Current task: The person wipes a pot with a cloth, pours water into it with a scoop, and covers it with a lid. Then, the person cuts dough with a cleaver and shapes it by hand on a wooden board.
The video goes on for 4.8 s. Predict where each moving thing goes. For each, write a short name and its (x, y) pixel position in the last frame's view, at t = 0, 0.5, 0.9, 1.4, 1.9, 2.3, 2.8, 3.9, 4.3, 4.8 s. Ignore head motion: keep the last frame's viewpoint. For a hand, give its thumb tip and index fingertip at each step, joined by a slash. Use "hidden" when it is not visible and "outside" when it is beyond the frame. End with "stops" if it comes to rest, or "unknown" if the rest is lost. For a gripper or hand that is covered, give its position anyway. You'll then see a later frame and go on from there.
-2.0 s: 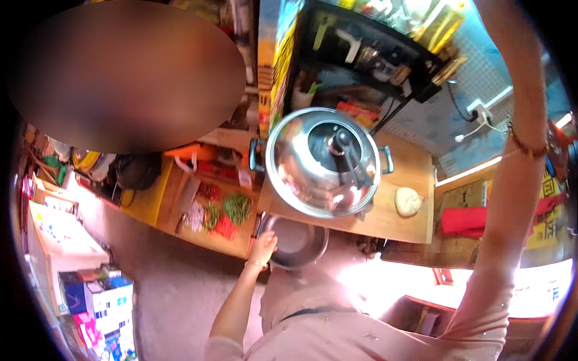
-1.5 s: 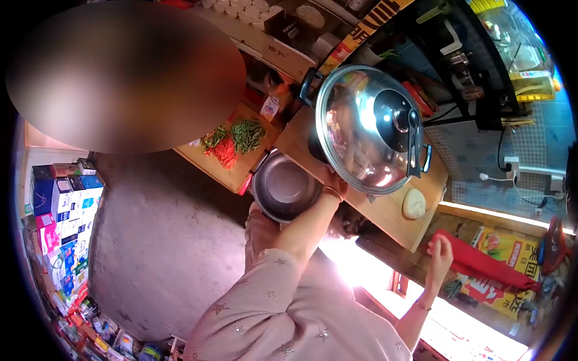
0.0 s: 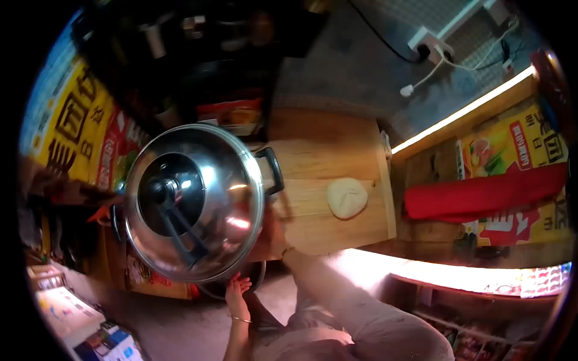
grey cloth: (275, 208) (385, 192) (355, 131) stops
white dough: (347, 198) (349, 196) (337, 208) (325, 209) stops
cleaver with wooden handle: hidden hidden hidden hidden hidden (120, 245) (120, 245) (123, 246) (127, 249) (141, 265)
left hand: (234, 279)/(239, 274) (355, 187)/(349, 175) (331, 206)/(322, 205) (293, 287)/(290, 282) outside (285, 353)/(292, 351) (275, 343)/(272, 344) (120, 278)/(117, 276) (133, 294)/(128, 288) (116, 286)/(109, 282)
right hand: (260, 214)/(261, 204) (392, 185)/(389, 182) (351, 180)/(351, 174) (322, 266)/(319, 267) (320, 208)/(313, 205) (305, 220)/(300, 224) (298, 252)/(297, 253) (178, 296)/(180, 297) (120, 278)/(122, 279) (143, 293)/(147, 293)

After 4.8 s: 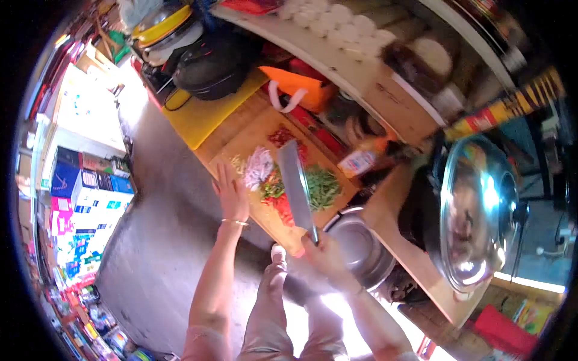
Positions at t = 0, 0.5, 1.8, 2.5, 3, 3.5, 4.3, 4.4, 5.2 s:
white dough: (468, 284) (468, 284) (457, 278) (480, 278) stops
cleaver with wooden handle: (297, 190) (297, 292) (480, 303) (480, 285) (480, 284) (482, 284) (483, 284) (482, 284) (474, 282)
left hand: (240, 180)/(227, 163) (308, 315)/(319, 316) (456, 283)/(449, 278) (492, 271)/(495, 269) (491, 271)/(490, 271) (490, 270)/(490, 269) (489, 269)/(488, 269) (488, 269)/(488, 269) (485, 267)/(489, 262)
right hand: (305, 237)/(309, 240) (342, 335)/(351, 330) (480, 330)/(478, 329) (491, 303)/(489, 302) (489, 302)/(487, 303) (490, 301)/(488, 301) (489, 301)/(487, 302) (488, 301)/(486, 301) (476, 296)/(474, 297)

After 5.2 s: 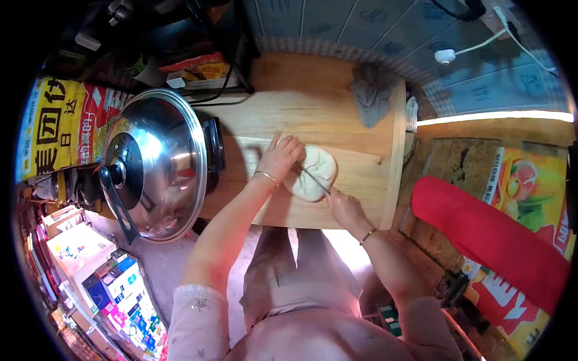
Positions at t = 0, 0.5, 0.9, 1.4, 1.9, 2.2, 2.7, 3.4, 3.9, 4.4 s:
white dough half: hidden (305, 188) (285, 199) (291, 209) (268, 194) (269, 198) (282, 212) (282, 195) (257, 247) (142, 307)
cleaver with wooden handle: (311, 177) (358, 163) (377, 152) (373, 155) (373, 155) (373, 155) (373, 155) (373, 155) (373, 155) hidden
left hand: (291, 157)/(296, 146) (303, 176)/(297, 174) (278, 193)/(273, 180) (285, 213)/(290, 198) (259, 180)/(258, 167) (257, 167)/(257, 158) (264, 214)/(271, 206) (245, 170)/(254, 165) (238, 256)/(255, 248) (141, 307)/(143, 296)
right hand: (328, 195)/(333, 195) (367, 203)/(370, 193) (382, 189)/(382, 174) (298, 192)/(297, 184) (263, 181)/(264, 177) (263, 168)/(264, 168) (271, 219)/(270, 210) (255, 182)/(257, 180) (248, 245)/(250, 228) (144, 315)/(130, 305)

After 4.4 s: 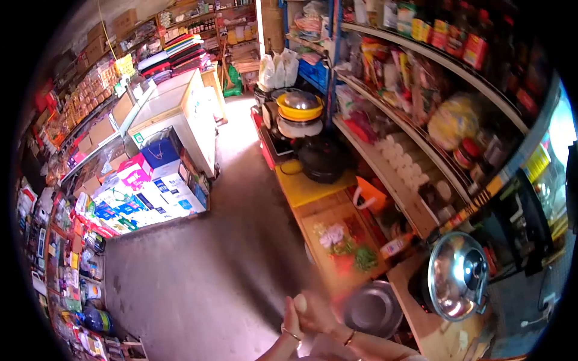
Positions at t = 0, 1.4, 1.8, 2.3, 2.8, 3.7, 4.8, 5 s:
white dough half: (301, 304) (298, 105) (291, 101) (297, 101) (297, 105) hidden hidden hidden
shiny steel bowl: (299, 100) (294, 79) (295, 78) (297, 74) (302, 88) (294, 84) (302, 101) (305, 102)
left hand: (286, 297)/(304, 297) (292, 92)/(292, 95) (294, 90)/(297, 94) (299, 86)/(299, 84) (308, 94)/(312, 93) (284, 81)/(286, 84) (294, 98)/(295, 98) (290, 132)/(290, 132)
right hand: (298, 313)/(305, 291) (308, 103)/(303, 103) (300, 98)/(296, 101) (306, 98)/(302, 100) (306, 104)/(303, 104) (296, 106)/(305, 107) (284, 147)/(291, 150) (260, 218)/(264, 225)

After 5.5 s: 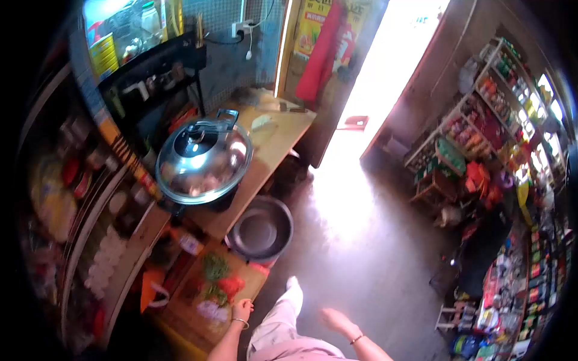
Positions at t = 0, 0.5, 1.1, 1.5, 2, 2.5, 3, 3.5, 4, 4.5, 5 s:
cleaver with wooden handle: (275, 106) (275, 106) (273, 106) (238, 105) stops
left hand: (247, 300)/(249, 300) (271, 136)/(260, 133) (267, 122)/(264, 125) (258, 123)/(259, 127) (252, 123)/(257, 132) (263, 118)/(264, 122) (250, 118)/(258, 124) (249, 117)/(253, 121) (254, 120)/(258, 127) (242, 120)/(245, 125) (257, 122)/(258, 124)
right hand: (319, 319)/(321, 317) (335, 170)/(334, 163) (290, 108)/(289, 104) (256, 96)/(253, 95) (269, 119)/(266, 118) (274, 116)/(270, 113) (269, 115)/(261, 110) (269, 124)/(264, 121) (266, 119)/(258, 115) (260, 121)/(253, 121) (269, 119)/(261, 114)

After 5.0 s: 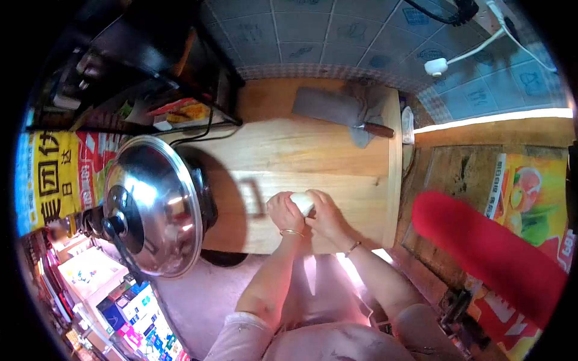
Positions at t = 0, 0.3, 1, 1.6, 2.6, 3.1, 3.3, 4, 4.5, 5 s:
white dough: (300, 203) (299, 175) (311, 217) (305, 174) (292, 173) (301, 182) (298, 170) (313, 195) (298, 183) (310, 185)
left hand: (288, 195)/(293, 193) (285, 162)/(286, 168) (299, 207)/(303, 204) (291, 153)/(292, 165) (284, 154)/(288, 165) (289, 168)/(292, 170) (280, 150)/(284, 157) (300, 178)/(301, 184) (288, 157)/(300, 170) (296, 174)/(297, 176)
right hand: (305, 214)/(310, 190) (302, 181)/(307, 168) (314, 230)/(318, 210) (314, 181)/(315, 171) (298, 181)/(298, 168) (306, 193)/(308, 173) (301, 179)/(306, 160) (314, 209)/(315, 188) (307, 190)/(306, 180) (313, 192)/(315, 177)

